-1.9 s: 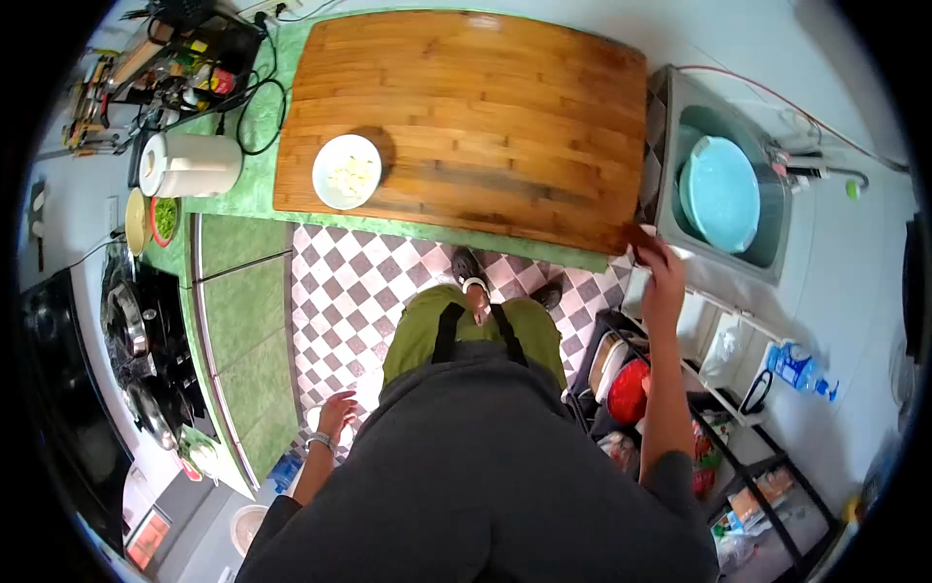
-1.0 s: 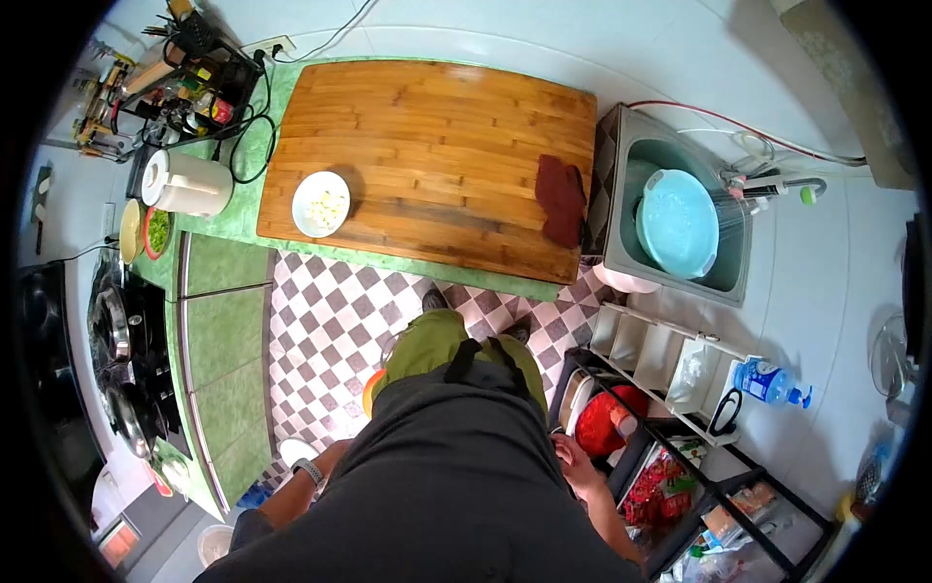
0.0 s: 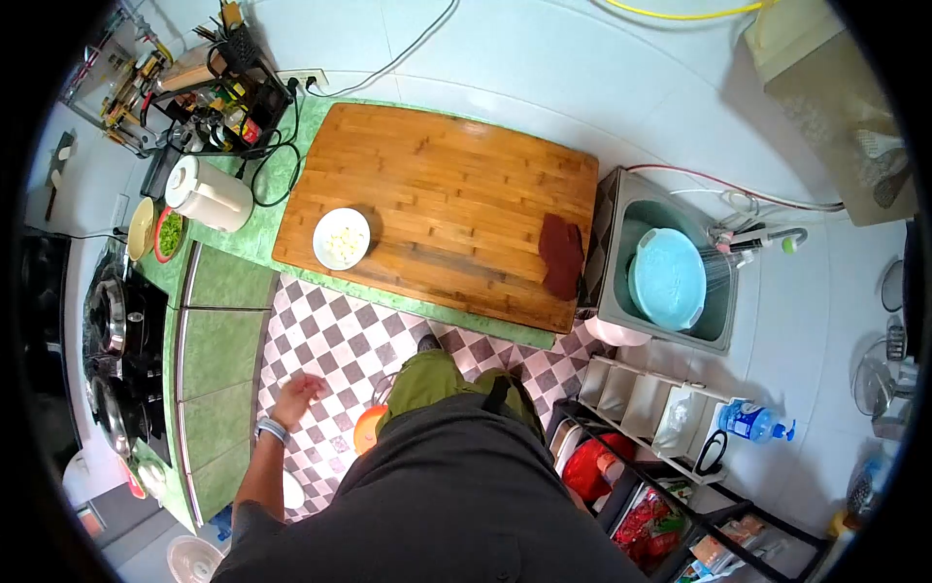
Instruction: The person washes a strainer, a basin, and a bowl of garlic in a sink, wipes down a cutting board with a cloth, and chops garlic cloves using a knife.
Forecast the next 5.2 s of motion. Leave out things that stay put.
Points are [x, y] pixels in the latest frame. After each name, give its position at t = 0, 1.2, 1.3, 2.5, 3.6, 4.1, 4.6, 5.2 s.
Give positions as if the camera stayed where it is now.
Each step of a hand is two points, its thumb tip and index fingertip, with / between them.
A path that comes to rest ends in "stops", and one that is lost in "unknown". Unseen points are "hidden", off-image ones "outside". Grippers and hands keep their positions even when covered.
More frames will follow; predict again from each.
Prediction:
dark red cloth: [561, 255] [561, 255] [561, 255] [483, 160] [548, 272] [549, 313] [551, 304] [565, 308]

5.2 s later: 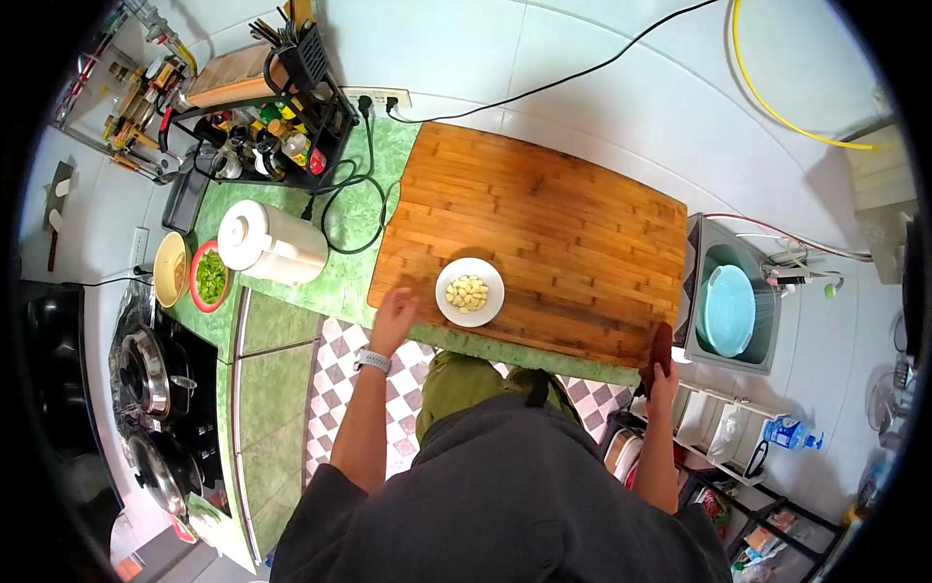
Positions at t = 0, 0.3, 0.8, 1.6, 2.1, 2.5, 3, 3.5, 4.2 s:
dark red cloth: [660, 351] [643, 346] [536, 222] [514, 193] stops
white bowl of garlic cloves: [469, 291] [469, 292] [428, 317] [695, 330] [752, 325] [775, 306] [783, 302] stops
left hand: [413, 302]/[409, 291] [451, 303]/[453, 295] [405, 340]/[405, 310] [669, 343]/[668, 308] [736, 333]/[738, 310] [767, 314]/[763, 299] [777, 310]/[774, 297] stops
right hand: [655, 364]/[658, 354] [643, 359]/[646, 346] [573, 229]/[592, 210] [715, 420]/[729, 408] [757, 411]/[770, 399] [796, 335]/[804, 322] [777, 309]/[779, 293] [783, 313]/[785, 298] [785, 314]/[787, 300]

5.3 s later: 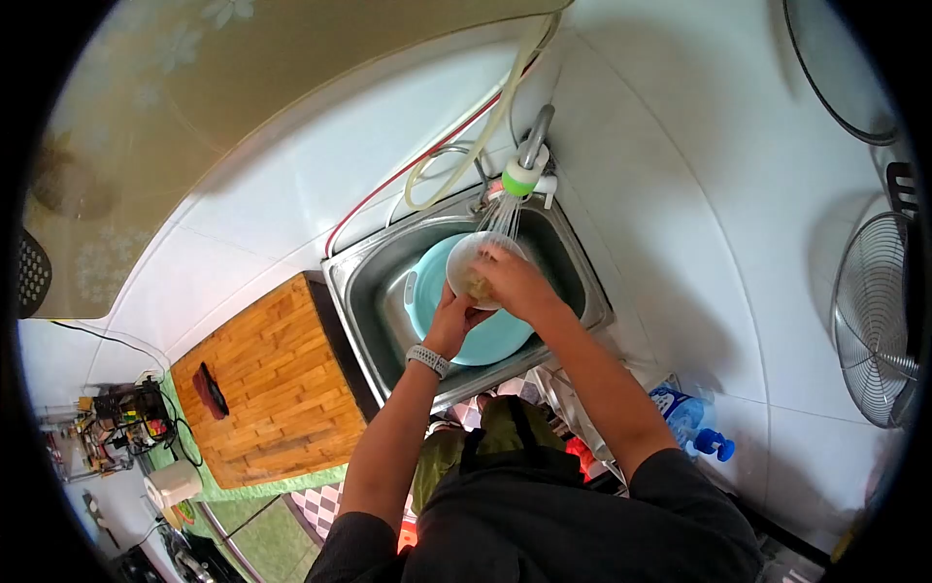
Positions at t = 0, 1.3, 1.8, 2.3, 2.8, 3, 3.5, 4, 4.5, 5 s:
white bowl of garlic cloves: [484, 270] [478, 272] [476, 272] [429, 298] [357, 356] [356, 367] [367, 372] [369, 367] [367, 367] [354, 363]
left hand: [473, 296]/[469, 268] [469, 298]/[467, 273] [466, 301]/[460, 271] [419, 330]/[411, 301] [363, 383]/[352, 356] [363, 391]/[354, 369] [368, 393]/[362, 374] [368, 387]/[366, 368] [365, 387]/[366, 369] [353, 381]/[354, 364]
right hand: [489, 290]/[475, 265] [498, 266]/[485, 247] [524, 249]/[520, 238] [514, 277]/[510, 268] [378, 358]/[353, 335] [368, 367]/[343, 341] [392, 359]/[379, 339] [433, 345]/[423, 334] [405, 350]/[387, 336] [372, 356]/[345, 346]

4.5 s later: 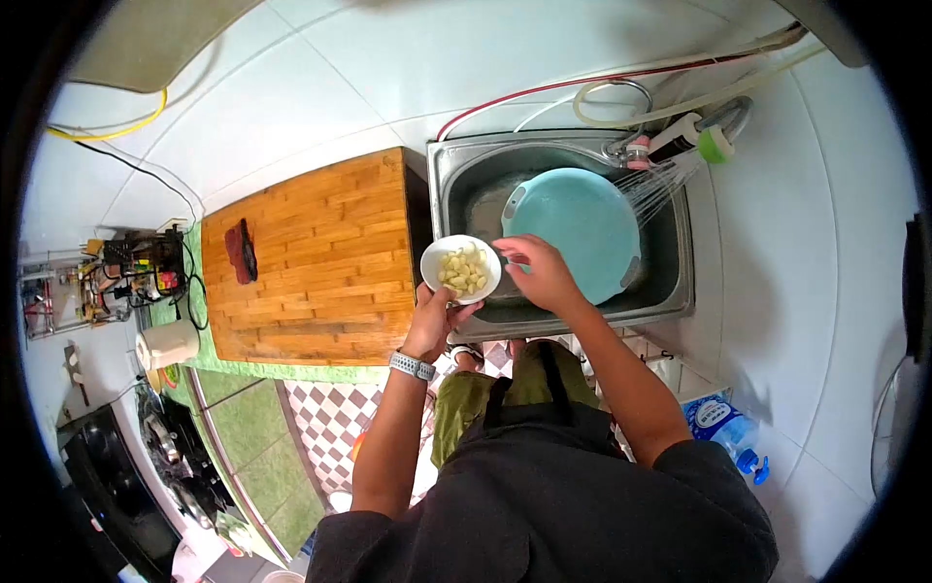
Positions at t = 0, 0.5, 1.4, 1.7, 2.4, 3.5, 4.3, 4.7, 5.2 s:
white bowl of garlic cloves: [460, 270] [448, 261] [450, 259] [459, 257] [551, 213] [627, 217] [622, 211] stops
left hand: [451, 291]/[455, 271] [443, 281]/[445, 262] [448, 259]/[456, 265] [454, 267]/[460, 263] [538, 245]/[535, 211] [517, 247]/[527, 238] [440, 302]/[451, 282] [449, 303]/[460, 283] [508, 278]/[519, 263]
right hand: [513, 265]/[499, 243] [469, 259]/[444, 239] [450, 273]/[437, 250] [464, 267]/[445, 245] [621, 232]/[623, 209] [642, 237]/[635, 227] [635, 233]/[629, 223] [638, 236]/[630, 226] [636, 240]/[629, 230]

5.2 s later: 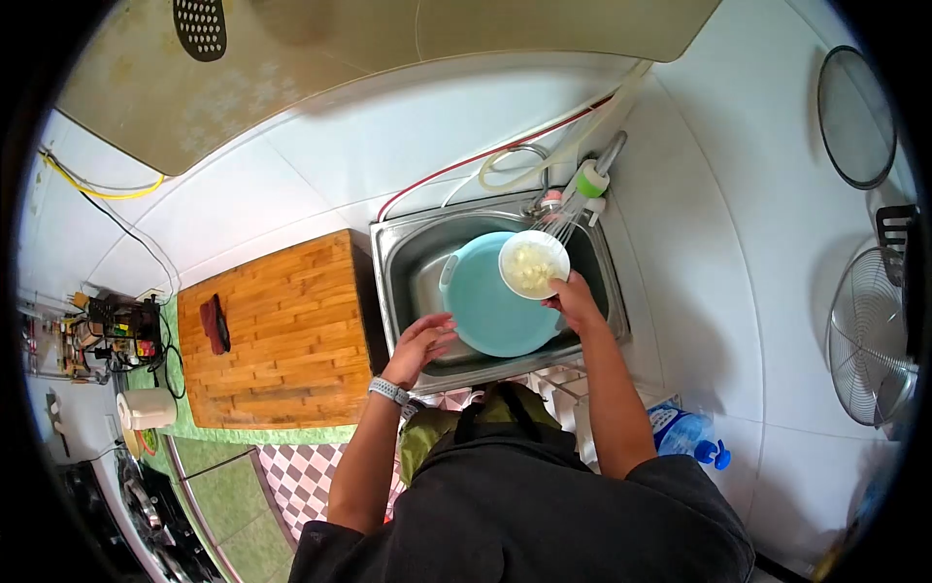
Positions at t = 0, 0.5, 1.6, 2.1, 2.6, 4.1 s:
white bowl of garlic cloves: [533, 265] [537, 263] [417, 325] [408, 333] [406, 334] [406, 341]
left hand: [438, 328]/[448, 316] [494, 298]/[499, 289] [402, 351]/[401, 323] [397, 356]/[397, 330] [395, 360]/[396, 333] [394, 364]/[395, 336]
right hand: [550, 281]/[544, 275] [553, 281]/[546, 271] [431, 329]/[405, 306] [410, 348]/[386, 329] [401, 354]/[384, 339] [413, 326]/[386, 321]

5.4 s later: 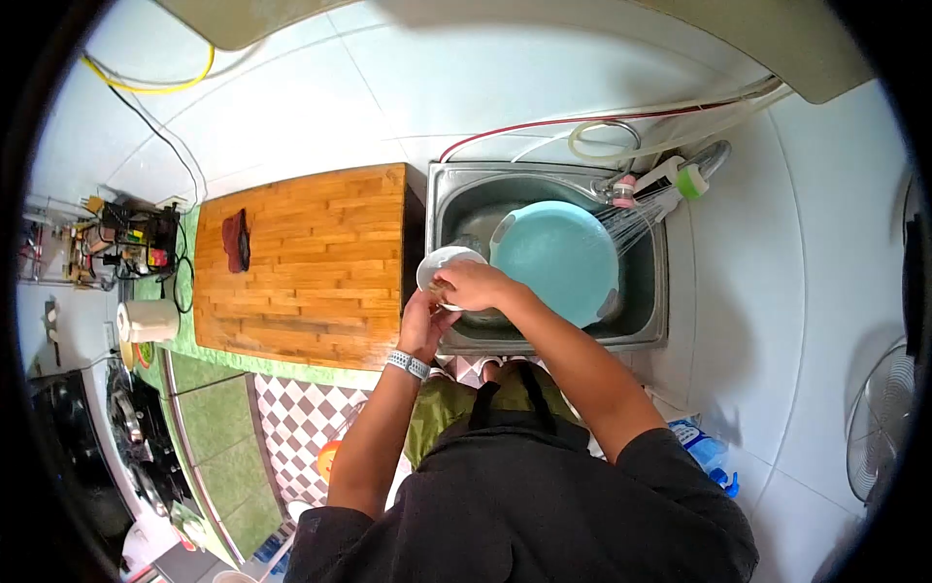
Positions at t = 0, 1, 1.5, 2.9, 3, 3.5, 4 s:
white bowl of garlic cloves: [450, 277] [441, 269] [444, 265] [432, 273] [416, 278] [305, 324] [265, 361]
left hand: [435, 293]/[442, 287] [435, 262]/[436, 268] [441, 247]/[440, 257] [406, 299]/[417, 284] [393, 310]/[400, 285] [291, 356]/[294, 317] [259, 388]/[257, 359]
right hand: [444, 292]/[442, 284] [414, 268]/[416, 269] [418, 263]/[417, 267] [412, 284]/[411, 280] [398, 282]/[389, 278] [336, 283]/[320, 260] [326, 330]/[328, 316]

